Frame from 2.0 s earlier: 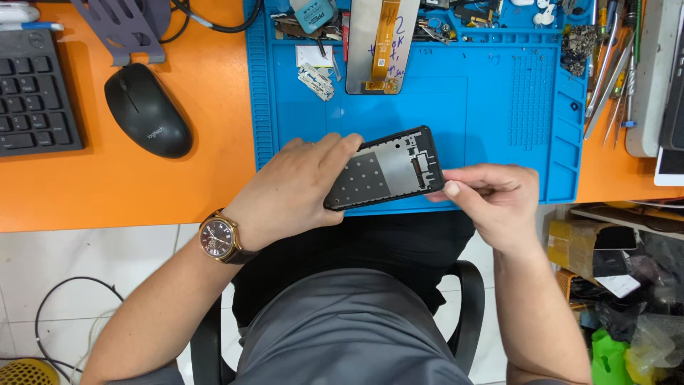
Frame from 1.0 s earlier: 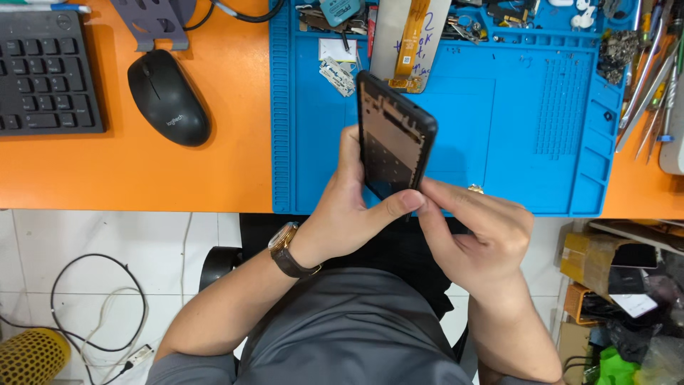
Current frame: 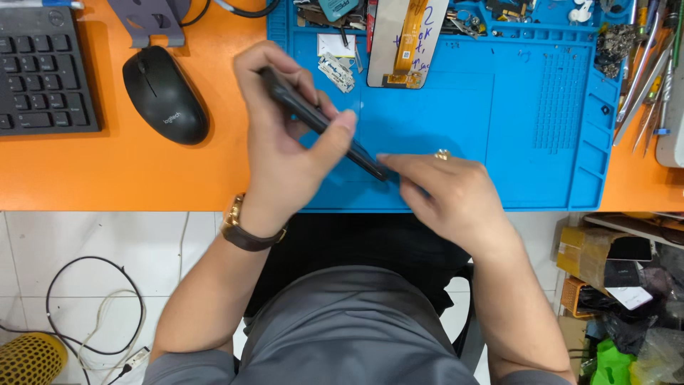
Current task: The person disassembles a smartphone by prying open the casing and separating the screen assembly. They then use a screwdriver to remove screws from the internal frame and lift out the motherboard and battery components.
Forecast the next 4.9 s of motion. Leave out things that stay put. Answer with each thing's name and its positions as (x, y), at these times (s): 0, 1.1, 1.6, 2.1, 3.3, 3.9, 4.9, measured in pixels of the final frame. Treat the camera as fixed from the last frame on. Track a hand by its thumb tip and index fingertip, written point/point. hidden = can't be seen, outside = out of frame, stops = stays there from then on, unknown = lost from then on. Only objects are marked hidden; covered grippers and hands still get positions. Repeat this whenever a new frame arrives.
phone chassis with orange flex cable: (324, 126) (313, 113) (317, 155) (352, 180) (344, 150) (349, 154) (355, 169)
black phone back cover: (327, 122) (315, 110) (320, 150) (354, 175) (346, 147) (351, 149) (358, 157)
left hand: (352, 113)/(298, 72) (340, 107)/(273, 55) (330, 139)/(279, 85) (327, 141)/(321, 141) (394, 177)/(286, 76) (392, 177)/(322, 101) (367, 172)/(306, 81)
right hand: (406, 175)/(384, 160) (372, 162)/(363, 136) (407, 207)/(392, 188) (434, 212)/(418, 210) (409, 190)/(401, 182) (410, 191)/(394, 171) (429, 217)/(425, 195)

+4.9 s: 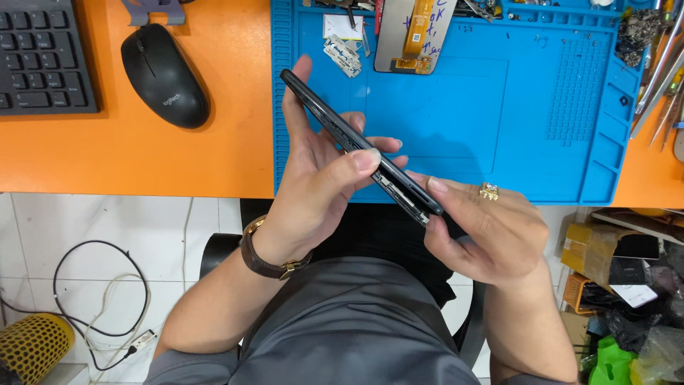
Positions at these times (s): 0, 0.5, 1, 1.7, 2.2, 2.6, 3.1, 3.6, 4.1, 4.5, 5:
phone chassis with orange flex cable: (359, 155) (387, 178) (412, 185) (459, 163) (409, 161) (393, 166) (373, 135) (394, 121) (349, 139) (368, 159) (383, 156)
black phone back cover: (363, 143) (388, 167) (414, 173) (409, 164) (406, 157) (393, 152) (386, 132) (409, 111) (337, 144) (345, 168) (339, 167)
left hand: (372, 158)/(310, 62) (368, 154)/(360, 100) (362, 154)/(391, 151) (472, 232)/(516, 159) (422, 202)/(476, 158) (451, 201)/(465, 142) (421, 186)/(355, 66) (408, 203)/(352, 65) (373, 151)/(323, 74) (396, 198)/(339, 90) (390, 188)/(393, 134)
right hand: (435, 208)/(432, 184) (451, 228)/(450, 206) (446, 197)/(446, 170) (475, 187)/(488, 159) (443, 179)/(438, 168) (439, 188)/(436, 167) (409, 227)/(427, 140) (407, 229)/(413, 151) (368, 246)/(385, 202) (408, 232)/(392, 170) (442, 220)/(405, 173)

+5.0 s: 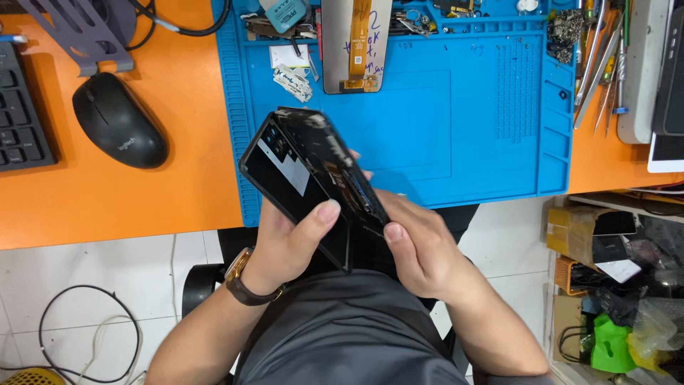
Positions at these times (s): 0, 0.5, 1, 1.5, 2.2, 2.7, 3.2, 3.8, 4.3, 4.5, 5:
phone chassis with orange flex cable: (337, 171) (374, 156) (370, 161) (368, 161) stops
black phone back cover: (294, 187) (312, 195) (327, 181) (302, 171) stops
display panel with blue handwriting: (356, 27) (356, 27) (356, 27) (356, 27) (356, 27) (359, 5) (304, 147) (161, 116) (174, 132) (168, 131) (176, 153)
left hand: (338, 204)/(338, 151) (340, 219)/(321, 146) (351, 170)/(334, 132) (282, 135)/(237, 99) (263, 168)/(255, 152) (341, 39)/(313, 3) (265, 123)/(287, 112) (207, 102)/(214, 96) (223, 113)/(230, 97) (227, 117)/(232, 103) (220, 145)/(219, 126)
right hand: (392, 228)/(357, 185) (426, 204)/(425, 167) (393, 183)/(395, 136) (357, 153)/(348, 144) (352, 145)/(350, 130) (387, 49)/(392, 55) (365, 149)/(366, 146) (371, 70)/(368, 12) (359, 70)/(358, 61) (361, 71)/(368, 72) (410, 24)/(410, 9)

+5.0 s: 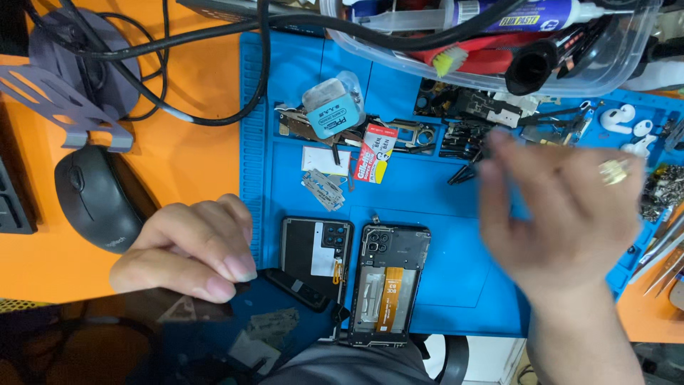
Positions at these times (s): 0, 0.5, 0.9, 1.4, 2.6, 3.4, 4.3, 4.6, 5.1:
display panel with blue handwriting: (160, 342) (182, 328) (150, 346) (139, 313) (284, 167) (385, 89) (393, 109) (171, 267) (143, 331)
red razor blade box: (374, 153) (374, 153) (374, 153) (446, 153) (458, 145) (458, 145) (452, 141) (451, 139) (441, 159)
silver SIM tray: hidden hidden hidden hidden (463, 136) (541, 195) hidden hidden hidden
left hand: (222, 290)/(222, 291) (207, 296)/(223, 291) (222, 293)/(231, 281) (220, 307)/(219, 280) (210, 261)/(241, 247) (373, 140)/(363, 127) (371, 179)/(350, 175) (130, 312)/(137, 292) (194, 297)/(151, 303)
right hand: (489, 154)/(496, 138) (383, 239)/(380, 230) (453, 168)/(431, 140) (441, 139)/(457, 149) (470, 135)/(475, 142) (562, 193)/(550, 182) (467, 185)/(473, 164) (474, 198)/(484, 175) (451, 159)/(458, 149)

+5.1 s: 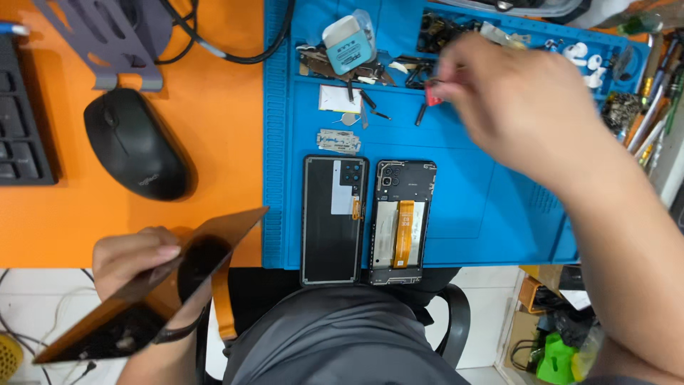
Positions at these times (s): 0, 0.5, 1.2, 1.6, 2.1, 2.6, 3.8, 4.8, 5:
display panel with blue handwriting: (160, 291) (176, 306) (190, 286) (197, 286) (198, 282) (191, 285) (203, 298) (205, 287) (198, 285)
red razor blade box: (434, 93) (446, 79) (382, 49) (349, 31) stops
left hand: (214, 245)/(173, 249) (191, 269)/(187, 252) (194, 256)/(192, 247) (199, 255)/(194, 245) (203, 263)/(196, 242) (192, 264)/(186, 242) (209, 264)/(196, 248) (209, 258)/(197, 242) (202, 263)/(192, 246)
right hand: (444, 86)/(449, 77) (432, 114)/(425, 109) (386, 59)/(396, 23) (375, 104)/(382, 102) (369, 88)/(389, 86) (411, 67)/(418, 50) (504, 98)/(521, 91) (408, 79)/(420, 72) (403, 74)/(414, 64)

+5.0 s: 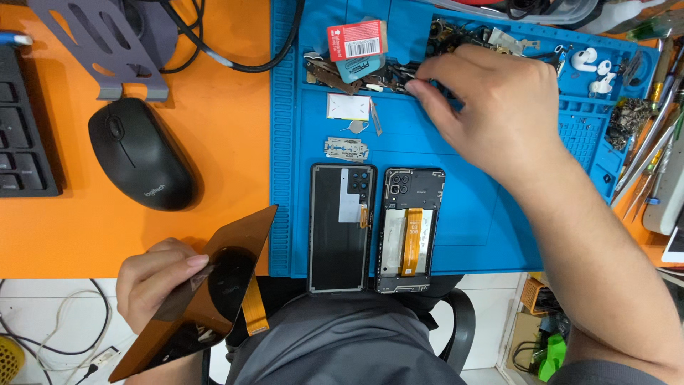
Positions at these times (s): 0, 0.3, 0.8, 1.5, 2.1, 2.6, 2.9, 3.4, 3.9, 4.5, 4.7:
display panel with blue handwriting: (203, 297) (202, 300) (203, 299) (207, 301) (193, 287) (301, 21) (279, 39) (283, 36) (267, 31) (256, 31) (290, 40)
left hand: (207, 274)/(197, 258) (210, 268)/(196, 259) (209, 278)/(197, 257) (204, 272)/(199, 254) (215, 288)/(202, 260) (207, 18)/(227, 10) (177, 31)/(218, 32) (184, 21)/(252, 28) (176, 2)/outside (162, 8)/outside (199, 10)/outside
right hand: (410, 82)/(420, 72) (416, 71)/(419, 69) (410, 107)/(384, 116) (359, 124)/(365, 101) (361, 118)/(361, 102) (374, 112)/(374, 115) (370, 113)/(375, 143) (360, 112)/(361, 112) (354, 160)/(356, 153) (404, 126)/(422, 129) (394, 115)/(418, 128)

